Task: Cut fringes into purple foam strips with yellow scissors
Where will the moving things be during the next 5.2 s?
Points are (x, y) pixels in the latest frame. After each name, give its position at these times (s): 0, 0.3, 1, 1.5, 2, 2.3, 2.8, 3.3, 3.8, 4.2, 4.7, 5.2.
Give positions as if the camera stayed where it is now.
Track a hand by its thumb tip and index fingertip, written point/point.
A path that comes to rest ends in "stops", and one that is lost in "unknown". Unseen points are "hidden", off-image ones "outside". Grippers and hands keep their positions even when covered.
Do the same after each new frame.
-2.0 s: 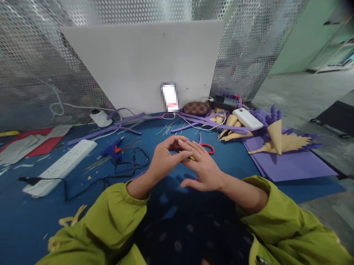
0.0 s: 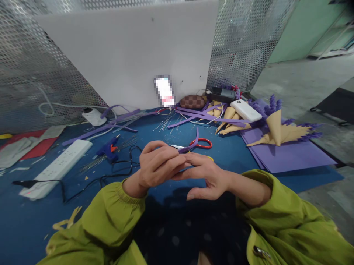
purple foam strip: (186, 149) (186, 149) (186, 149) (186, 149) (186, 149) (186, 149) (186, 149) (186, 149) (186, 149) (177, 153) (177, 152) (163, 150)
left hand: (187, 163)/(185, 162) (188, 162)/(187, 161) (189, 155)/(188, 157) (188, 151)/(186, 154) (184, 147)/(184, 153) (187, 151)/(185, 155) (188, 158)/(185, 161) (187, 155)/(184, 158) (185, 146)/(185, 156) (176, 149)/(175, 151) (177, 156)/(173, 155) (172, 134)/(170, 137)
right hand: (187, 201)/(174, 182) (187, 201)/(175, 182) (180, 187)/(175, 174) (180, 186)/(174, 171) (179, 181)/(174, 169) (180, 178)/(174, 167) (179, 176)/(175, 168) (181, 174)/(178, 166) (180, 174)/(177, 166) (195, 145)/(196, 139) (201, 158)/(199, 147) (195, 156)/(197, 148)

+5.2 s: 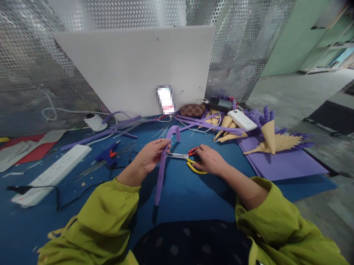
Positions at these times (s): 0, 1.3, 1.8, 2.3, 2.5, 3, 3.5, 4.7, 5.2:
purple foam strip: (164, 156) (160, 159) (159, 154) (169, 156) (171, 159) (174, 157) (168, 158) (165, 157) (163, 150)
scissors with yellow and red handles: (189, 158) (186, 158) (186, 148) (187, 152) (186, 154) (183, 161) (178, 168) (190, 145) (191, 153)
left hand: (172, 141)/(171, 144) (169, 142)/(171, 141) (165, 140)/(167, 136) (172, 143)/(170, 142) (174, 145)/(172, 143) (171, 140)/(173, 138) (164, 136)/(166, 135) (179, 146)/(176, 147) (174, 143)/(171, 143)
right hand: (194, 163)/(196, 155) (199, 167)/(191, 150) (193, 157)/(190, 148) (194, 156)/(191, 155) (194, 161)/(189, 159) (189, 175)/(179, 166) (188, 185)/(177, 175) (194, 168)/(193, 161) (190, 175)/(200, 169)

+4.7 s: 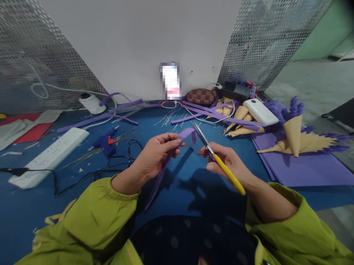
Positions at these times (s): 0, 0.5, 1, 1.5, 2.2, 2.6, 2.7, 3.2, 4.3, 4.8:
purple foam strip: (168, 156) (165, 149) (175, 150) (180, 148) (180, 148) (180, 148) (180, 148) (178, 151) (178, 152) (180, 150)
scissors with yellow and red handles: (214, 156) (208, 162) (207, 164) stops
left hand: (185, 141)/(181, 140) (179, 136)/(175, 135) (188, 145)/(186, 144) (189, 147)/(187, 148) (190, 148)/(186, 148) (190, 149)/(185, 148) (191, 149)/(185, 148) (188, 145)/(186, 146) stops
right hand: (203, 169)/(201, 158) (196, 174)/(207, 167) (194, 176)/(206, 166) (194, 175)/(207, 167) (194, 175)/(208, 170) (195, 174)/(208, 171) (195, 174)/(208, 171) (195, 172)/(208, 171) (195, 179)/(206, 171) (194, 177)/(207, 172)

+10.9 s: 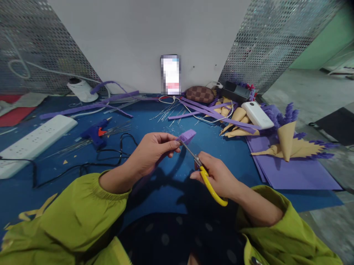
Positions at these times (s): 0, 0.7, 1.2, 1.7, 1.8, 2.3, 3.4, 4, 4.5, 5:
right hand: (189, 174)/(199, 172) (189, 175)/(199, 174) (191, 175)/(200, 176) (193, 176)/(201, 177) (193, 176)/(200, 176) (190, 180)/(198, 173) (190, 176)/(198, 175) (191, 176)/(199, 177) (191, 175)/(200, 176) (190, 181)/(196, 173)

